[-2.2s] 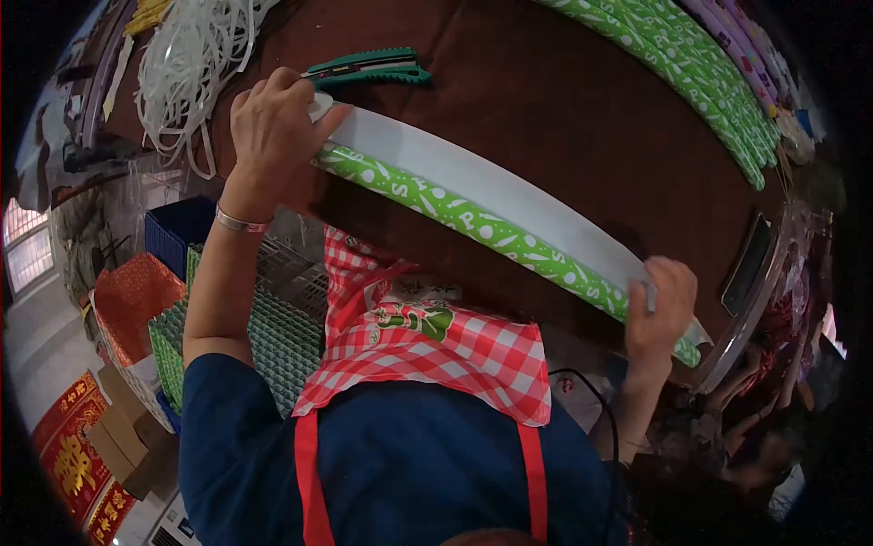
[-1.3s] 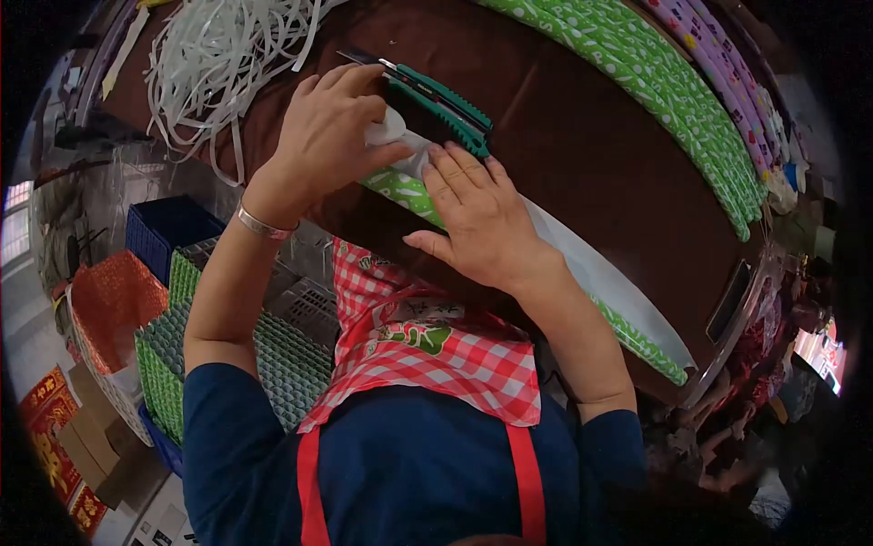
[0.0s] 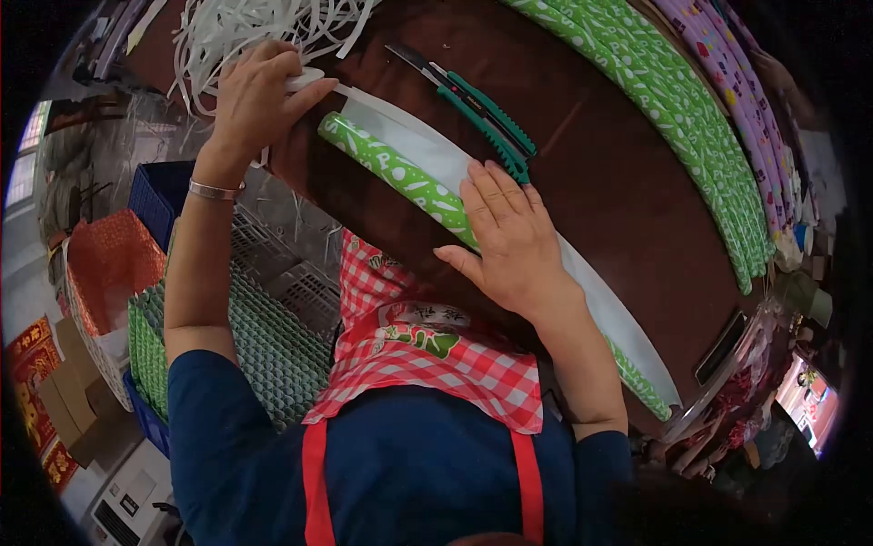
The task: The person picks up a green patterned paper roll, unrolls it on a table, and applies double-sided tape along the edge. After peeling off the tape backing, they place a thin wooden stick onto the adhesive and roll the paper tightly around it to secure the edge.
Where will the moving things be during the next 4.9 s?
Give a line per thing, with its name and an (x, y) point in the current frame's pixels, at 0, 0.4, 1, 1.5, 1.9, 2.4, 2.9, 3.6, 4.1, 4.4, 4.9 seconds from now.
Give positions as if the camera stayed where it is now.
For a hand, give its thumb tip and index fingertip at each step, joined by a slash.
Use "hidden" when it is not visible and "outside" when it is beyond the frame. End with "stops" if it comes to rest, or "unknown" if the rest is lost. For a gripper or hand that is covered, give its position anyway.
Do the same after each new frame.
green patterned paper roll: (507, 255) (507, 252) (506, 247) (506, 248) (515, 249) (513, 245) (481, 219) stops
white double-sided tape roll: (301, 82) (309, 77) (315, 76) (320, 76) (326, 77) (334, 92) (330, 92) (315, 95) (341, 98) (377, 124) (384, 128)
green utility knife: (469, 104) (469, 104) (469, 104) (469, 104) (469, 104) (469, 104) (452, 87) (445, 62) (433, 62) stops
left hand: (328, 84)/(291, 74) (332, 80)/(298, 67) (337, 82)/(304, 70) (343, 82)/(311, 66) (348, 81)/(308, 70) (347, 110)/(326, 94) (336, 111)/(318, 89) (332, 91)/(320, 89) (347, 127)/(331, 105) (386, 168)/(365, 137) (399, 168)/(368, 148)

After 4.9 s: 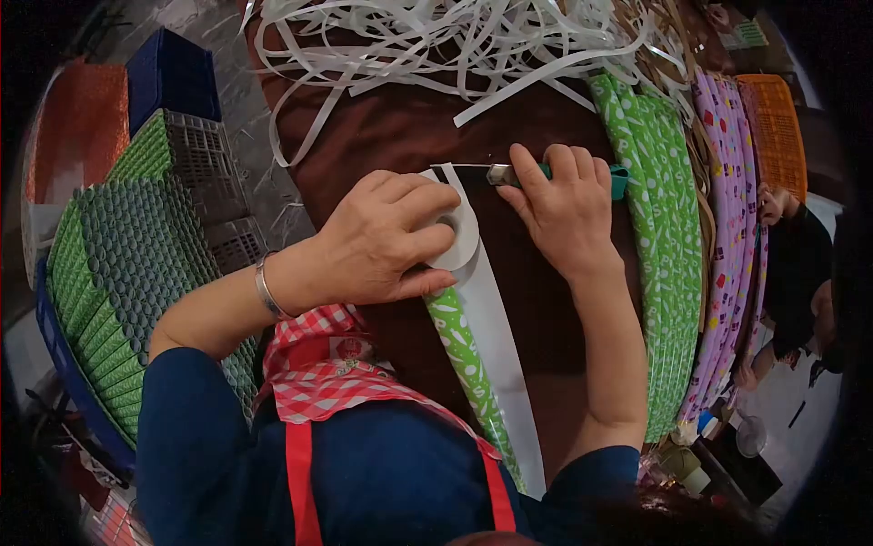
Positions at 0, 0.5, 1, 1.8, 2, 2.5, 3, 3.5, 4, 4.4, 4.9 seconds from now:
green patterned paper roll: (468, 328) (468, 328) (468, 328) (488, 382) (491, 390) (500, 388) (506, 387) (498, 359) (493, 346) (500, 354) (522, 374)
white double-sided tape roll: (452, 235) (450, 233) (452, 237) (583, 218) (584, 229) stops
green utility knife: (527, 175) (525, 172) (549, 168) (585, 164) stops
left hand: (442, 282)/(425, 244) (441, 278)/(430, 246) (442, 276)/(431, 243) (567, 245)/(575, 218) (565, 250)/(585, 220) (478, 406)/(508, 406) (475, 404)/(501, 398) (469, 399)/(497, 396) (457, 384)/(487, 363) (461, 387)/(485, 375) (496, 388)/(500, 395)
right hand: (505, 190)/(515, 153) (506, 187)/(515, 147) (538, 185)/(550, 140) (481, 461)/(507, 459) (486, 460)/(511, 463) (495, 455)/(522, 460) (512, 482)/(535, 486) (500, 454)/(525, 457) (505, 453)/(528, 462) (513, 453)/(532, 465) (523, 466)/(535, 481)

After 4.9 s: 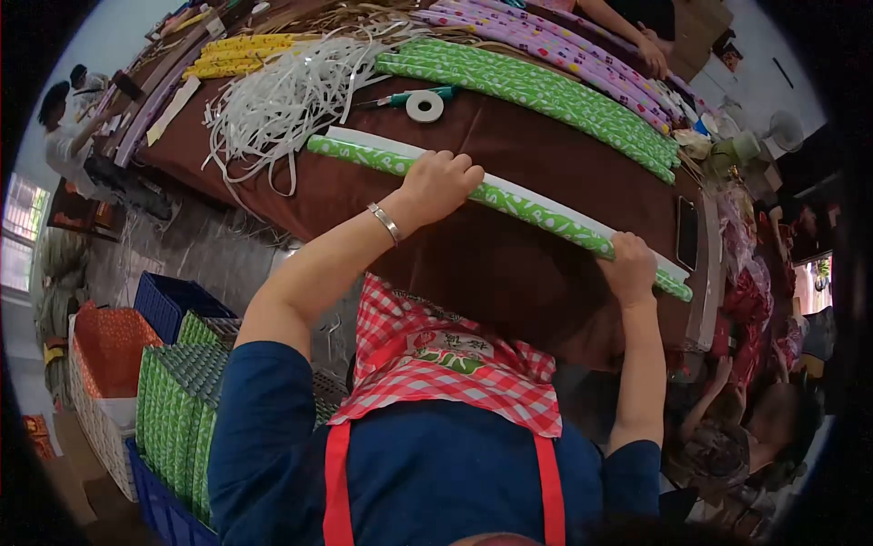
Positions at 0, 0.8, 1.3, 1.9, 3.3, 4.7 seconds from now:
green patterned paper roll: (507, 201) (540, 213) (546, 247) (589, 261) (598, 266) (597, 265)
left hand: (463, 183)/(465, 180) (482, 205)/(480, 180) (452, 225)/(456, 196) (641, 271)/(642, 269) (669, 288)/(669, 286) (664, 286)/(666, 283)
right hand: (599, 255)/(614, 245) (587, 256)/(611, 246) (591, 272)/(609, 269) (618, 291)/(637, 281) stops

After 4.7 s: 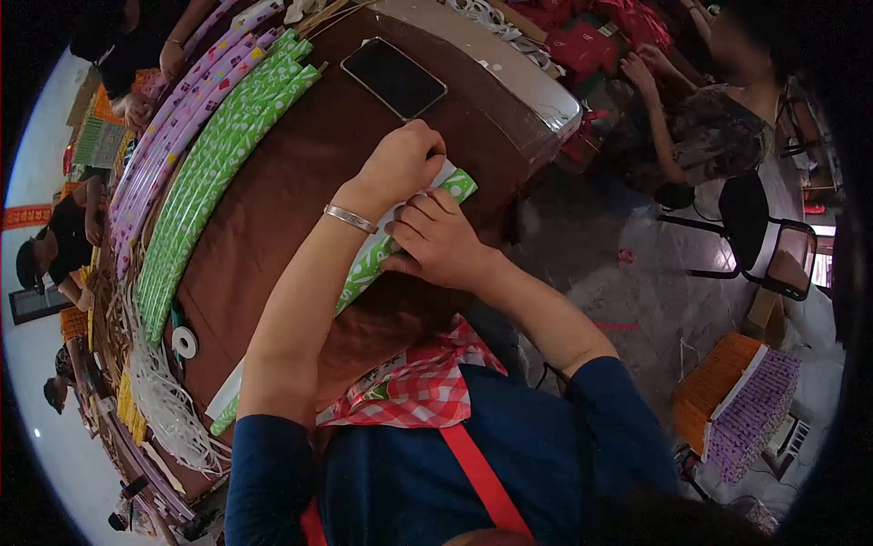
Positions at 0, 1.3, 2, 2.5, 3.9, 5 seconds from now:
white tape backing strip: hidden (439, 156) (344, 197) hidden (321, 250) (321, 250)
left hand: (438, 159)/(436, 151) (446, 153)/(434, 149) (306, 182)/(300, 181) (359, 147)/(370, 138) (431, 157)/(446, 144) (402, 169)/(439, 154)

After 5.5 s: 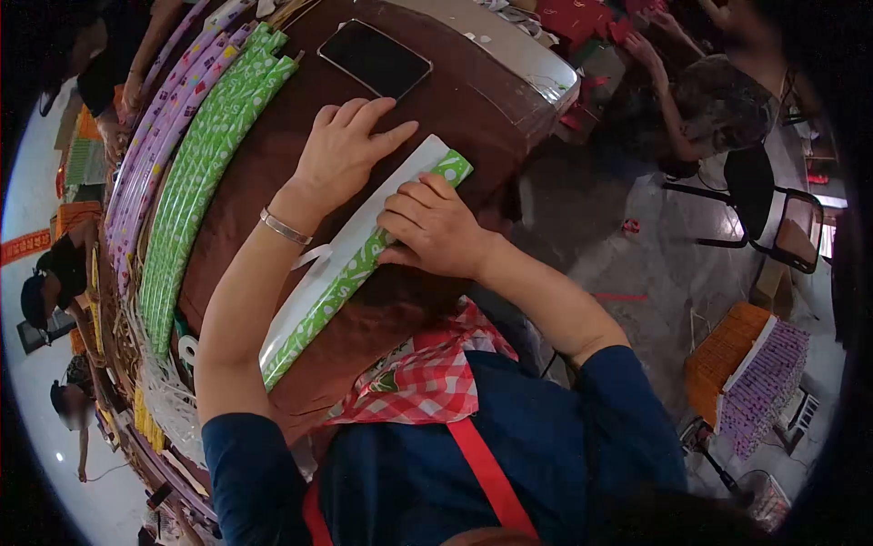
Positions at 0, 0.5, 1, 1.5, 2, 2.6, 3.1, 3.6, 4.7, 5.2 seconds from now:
green patterned paper roll: (338, 284) (287, 333) (265, 364) (263, 365) (274, 362) (275, 360) (270, 369) (267, 365) (289, 336) (312, 315)
thin brown stick: hidden hidden hidden hidden (141, 229) (139, 312) (162, 344) (177, 351) (213, 319) (279, 296)
left hand: (371, 144)/(409, 123) (354, 154)/(380, 133) (143, 244)/(141, 235) (147, 243)/(143, 245) (139, 258)/(140, 254) (142, 370)/(144, 376) (178, 445)/(181, 456) (190, 474)/(189, 478) (220, 315)/(216, 303) (360, 233)/(364, 220)

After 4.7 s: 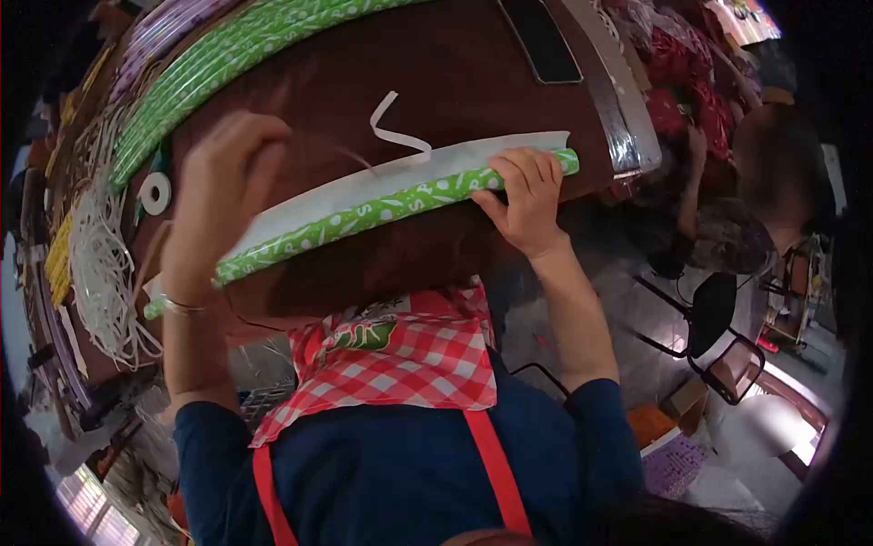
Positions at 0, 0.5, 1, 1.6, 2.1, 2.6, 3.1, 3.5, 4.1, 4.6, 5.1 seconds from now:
green patterned paper roll: (349, 218) (390, 210) (399, 194) stops
thin brown stick: (259, 147) (355, 171) (371, 171) (367, 174) (377, 182) (385, 177) (383, 168) (384, 174) (387, 170) (379, 171) (378, 173)
left hand: (274, 148)/(277, 132) (477, 163)/(495, 155) (477, 169)/(503, 159) (490, 177)/(504, 164) (482, 153)/(490, 137) (475, 150)/(474, 137) (487, 153)/(480, 150) (473, 152)/(474, 148) (465, 159)/(470, 150) (455, 151)/(460, 150) (454, 150)/(458, 147)
right hand: (472, 193)/(492, 160) (474, 196)/(491, 163) (538, 191)/(567, 160) (516, 191)/(520, 174) (574, 174)/(581, 178) (599, 157)/(600, 166) (607, 155)/(606, 160) (591, 150)/(590, 150) (579, 146)/(581, 147) (570, 142)/(572, 143) (568, 137)/(574, 139)

